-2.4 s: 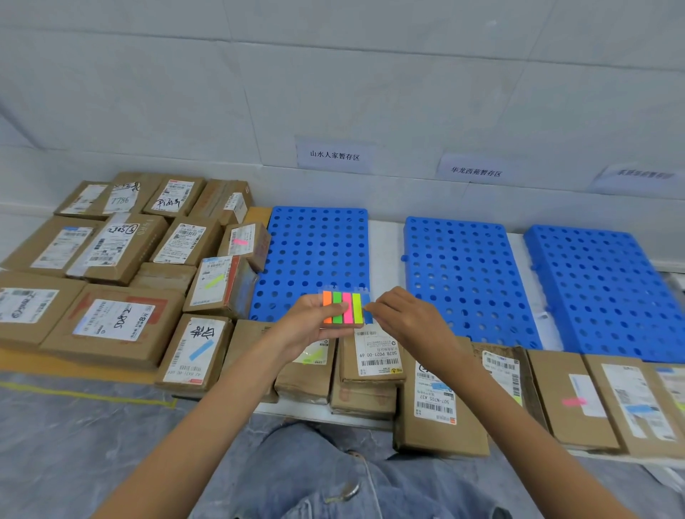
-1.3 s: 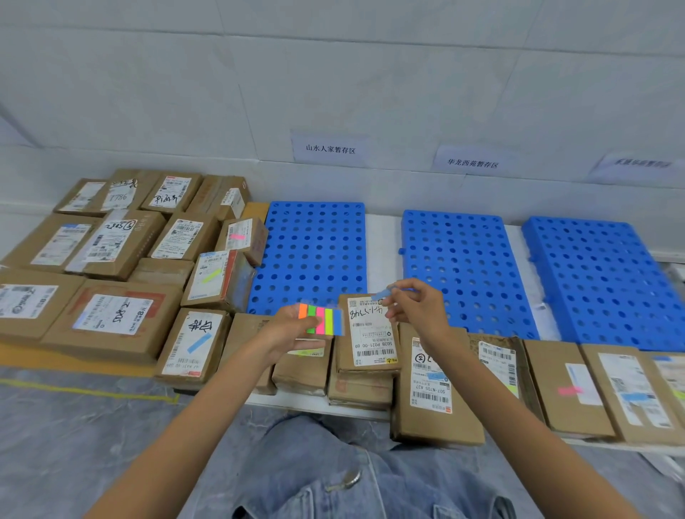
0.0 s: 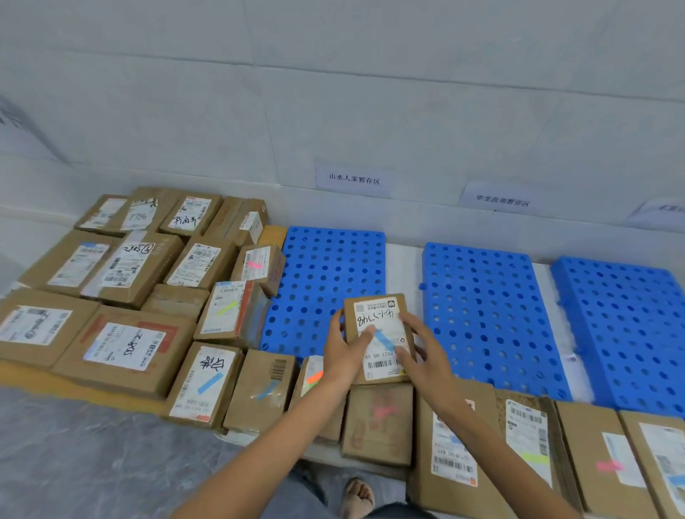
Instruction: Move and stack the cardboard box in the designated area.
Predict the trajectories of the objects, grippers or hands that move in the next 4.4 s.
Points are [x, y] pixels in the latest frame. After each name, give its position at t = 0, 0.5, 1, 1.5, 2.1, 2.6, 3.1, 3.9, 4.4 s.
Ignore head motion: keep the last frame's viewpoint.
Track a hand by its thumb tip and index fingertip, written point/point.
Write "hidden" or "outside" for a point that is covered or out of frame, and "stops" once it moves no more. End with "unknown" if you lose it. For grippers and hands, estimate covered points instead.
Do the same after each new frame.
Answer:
multicolored sticky tab pad: [314, 379] [314, 379] [314, 379] [314, 379] [314, 379] [314, 379] [314, 379] [326, 392] [323, 377]
small cardboard box with handwritten label: [379, 338] [286, 213] [270, 211] [266, 218] stops
red-printed cardboard box marked 5082: [124, 349] [124, 349] [124, 349] [124, 349] [124, 349] [122, 349] [63, 344] [378, 388] [381, 387]
blue sticky tab: [384, 340] [283, 205] [253, 206] hidden hidden hidden hidden hidden hidden
left hand: [371, 325]/[346, 307] [257, 195]/[259, 202] [203, 223]/[209, 221] [188, 259]/[189, 241] [126, 268]/[138, 268] [108, 367]/[91, 386] [37, 362]/[19, 359] [331, 370]/[335, 376] [314, 373]/[311, 346]
right hand: [393, 348]/[398, 315] [291, 202]/[312, 207] [251, 198]/[288, 189] [201, 256]/[208, 245] [176, 278]/[172, 281] [142, 321]/[136, 315] [116, 316]/[97, 306] [399, 373]/[397, 345] [404, 381]/[404, 348]

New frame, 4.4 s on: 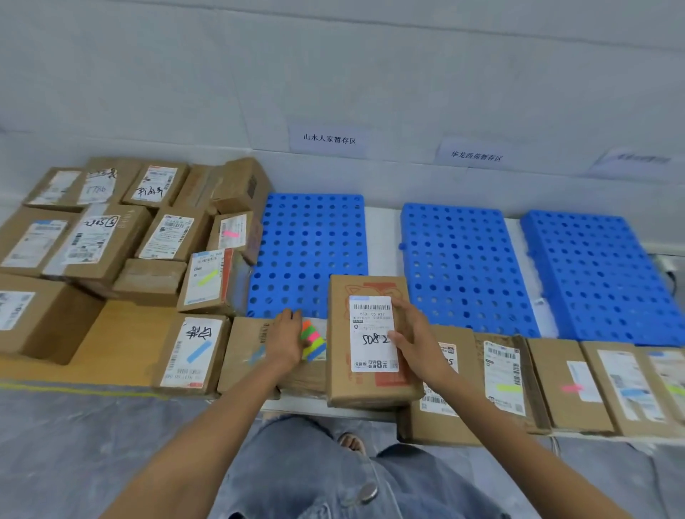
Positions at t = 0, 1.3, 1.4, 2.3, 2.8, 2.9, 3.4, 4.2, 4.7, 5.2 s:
multicolored sticky tab pad: [312, 340] [355, 296] [355, 297] [365, 313] [365, 315] [364, 314] [362, 317] [294, 339] [291, 334] [291, 334]
red-printed cardboard box marked 5082: [371, 338] [381, 369] [381, 369] [381, 369] [381, 369] [381, 369] [381, 369] [381, 369] [378, 351] [323, 298]
pink sticky tab: hidden hidden hidden hidden hidden hidden [369, 323] [370, 334] [370, 335] [329, 291]
left hand: [304, 336]/[298, 310] [360, 295]/[363, 281] [360, 298]/[364, 284] [362, 307]/[371, 299] [363, 309]/[372, 299] [364, 308]/[373, 298] [376, 322]/[372, 302] [289, 348]/[289, 339] [354, 318]/[328, 304] [316, 276]/[295, 254]
right hand: [393, 332]/[391, 301] [378, 308]/[377, 280] [378, 316]/[379, 283] [370, 330]/[367, 292] [370, 323]/[369, 302] [371, 319]/[371, 309] [369, 318]/[370, 322] [382, 336]/[379, 334] [395, 335]/[391, 321] [346, 294]/[347, 260]

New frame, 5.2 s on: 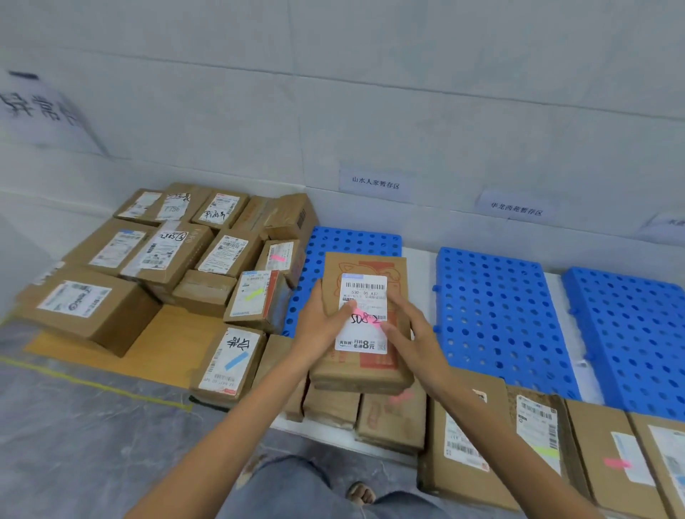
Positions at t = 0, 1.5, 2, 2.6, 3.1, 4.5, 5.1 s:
multicolored sticky tab pad: [322, 357] [322, 357] [322, 357] [322, 357] [322, 357] [331, 360] [322, 338]
red-printed cardboard box marked 5082: [363, 319] [154, 342] stops
small taped cardboard box: [203, 292] [204, 284] [213, 286] [211, 279] [252, 251] [395, 376] [395, 374]
pink sticky tab: [366, 317] [152, 342] stops
left hand: [356, 301]/[339, 279] [166, 284]/[175, 270] [191, 297]/[194, 274] [192, 265]/[190, 257] [218, 221]/[216, 216] [327, 376]/[320, 343] [322, 337]/[313, 336]
right hand: [382, 321]/[386, 290] [209, 287]/[216, 281] [214, 285]/[218, 282] [216, 275]/[213, 270] [276, 234]/[289, 240] [404, 365]/[415, 340] [404, 363]/[419, 333]

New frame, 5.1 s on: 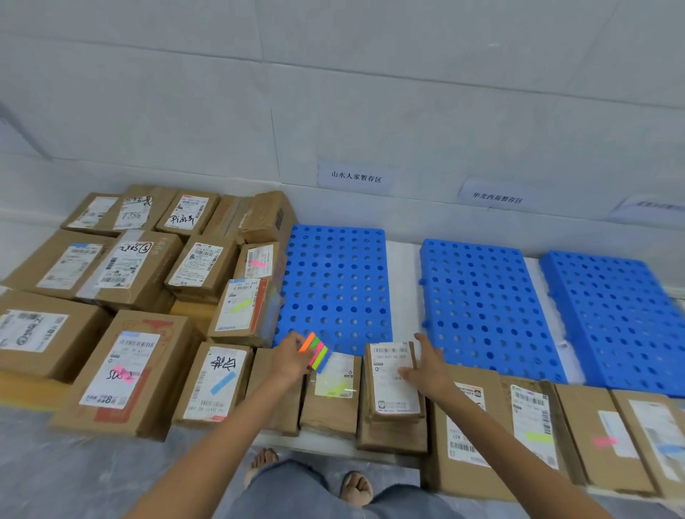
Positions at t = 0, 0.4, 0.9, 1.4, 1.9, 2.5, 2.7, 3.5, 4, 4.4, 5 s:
multicolored sticky tab pad: [316, 352] [372, 335] [388, 341] [394, 350] [391, 356] [334, 370] [334, 391] [325, 388] stops
small taped cardboard box: [393, 380] [406, 391] [406, 391] [406, 391] [406, 391] [406, 391] [406, 391] [389, 356] [235, 271] [161, 267] [164, 291]
blue sticky tab: hidden hidden hidden hidden [413, 356] [414, 356] [403, 379] [389, 355] [246, 273] [169, 286] hidden
left hand: [314, 349]/[305, 349] [373, 333]/[375, 319] [389, 340]/[392, 325] [395, 349]/[399, 333] [393, 355]/[395, 340] [332, 371]/[328, 362] [332, 390]/[329, 387] [382, 347]/[371, 338] [230, 270]/[224, 267] [122, 272]/[134, 263] [138, 263]/[149, 267]
right hand: [402, 368]/[414, 334] [380, 340]/[371, 318] [409, 354]/[404, 333] [407, 372]/[411, 347] [414, 353]/[416, 353] [424, 352]/[424, 355] [414, 376]/[411, 377] [403, 352]/[392, 338] [249, 280]/[270, 248] [171, 284]/[171, 240] [173, 310]/[158, 265]

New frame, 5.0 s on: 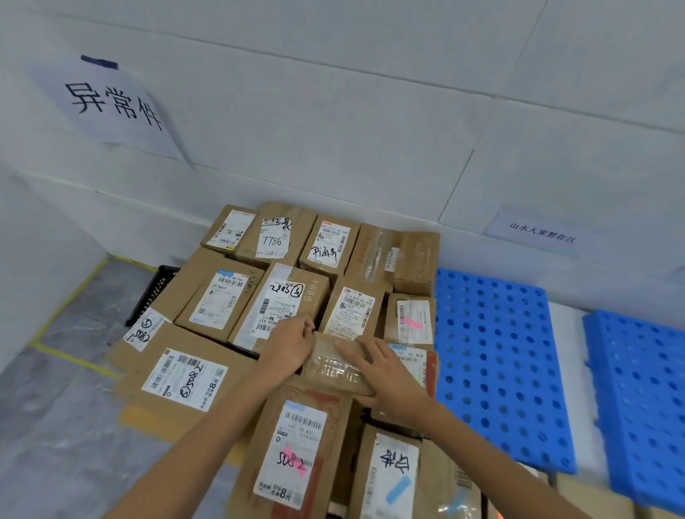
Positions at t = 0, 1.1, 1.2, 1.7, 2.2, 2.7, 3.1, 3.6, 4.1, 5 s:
multicolored sticky tab pad: outside outside outside outside outside outside [527, 497] outside outside outside
cardboard box with densely printed label: [352, 312] [353, 314] [352, 314] [386, 283] [604, 456] outside outside outside stops
left hand: [307, 323]/[314, 327] [338, 327]/[341, 311] [341, 332]/[342, 313] [364, 281]/[366, 267] [578, 454]/[586, 453] outside/[511, 460] [522, 480]/[526, 495] outside outside outside
right hand: [348, 391]/[338, 338] [367, 329]/[368, 314] [363, 331]/[364, 312] [409, 297]/[404, 275] [648, 476]/[642, 452] outside outside outside outside outside

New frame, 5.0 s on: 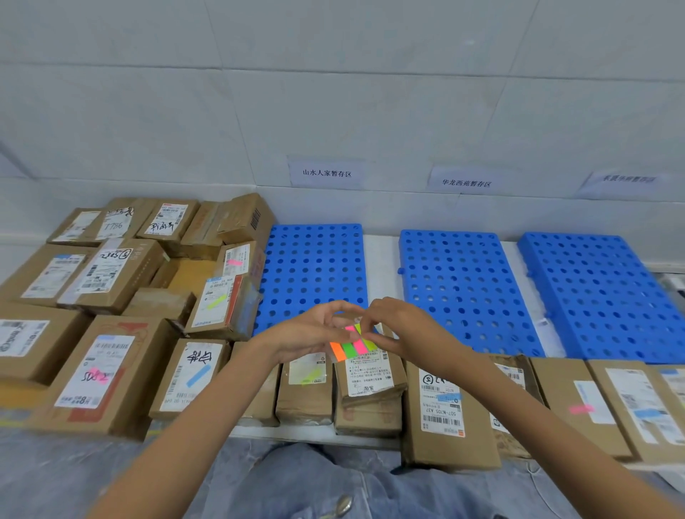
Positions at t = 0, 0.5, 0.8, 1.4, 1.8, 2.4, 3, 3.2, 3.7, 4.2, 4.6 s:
multicolored sticky tab pad: [356, 342] [354, 331] [353, 321] [349, 323] [320, 334] [313, 349] [307, 362] [305, 366] [305, 366] hidden hidden
cardboard box with densely printed label: [369, 367] [369, 367] [369, 367] [369, 367] [369, 367] [369, 367] [338, 322] [273, 273] [135, 225] [136, 225] [122, 211]
yellow sticky tab: hidden hidden [364, 319] [363, 319] [374, 314] [376, 359] [357, 330] [305, 286] [180, 237] [180, 246] [172, 236]
left hand: [359, 336]/[366, 315] [358, 330]/[364, 306] [365, 334]/[365, 303] [364, 327]/[363, 318] [327, 344]/[317, 323] [313, 347]/[293, 324] [330, 318]/[316, 303] [268, 275]/[257, 270] [157, 234]/[154, 237] [159, 239]/[162, 236] [160, 239]/[158, 230]
right hand: [362, 333]/[366, 338] [369, 328]/[351, 316] [365, 329]/[357, 315] [361, 326]/[357, 311] [387, 307]/[377, 303] [385, 361]/[381, 363] [364, 317]/[367, 305] [321, 273]/[319, 262] [185, 232]/[192, 226] [184, 255]/[187, 240] [177, 246]/[172, 232]

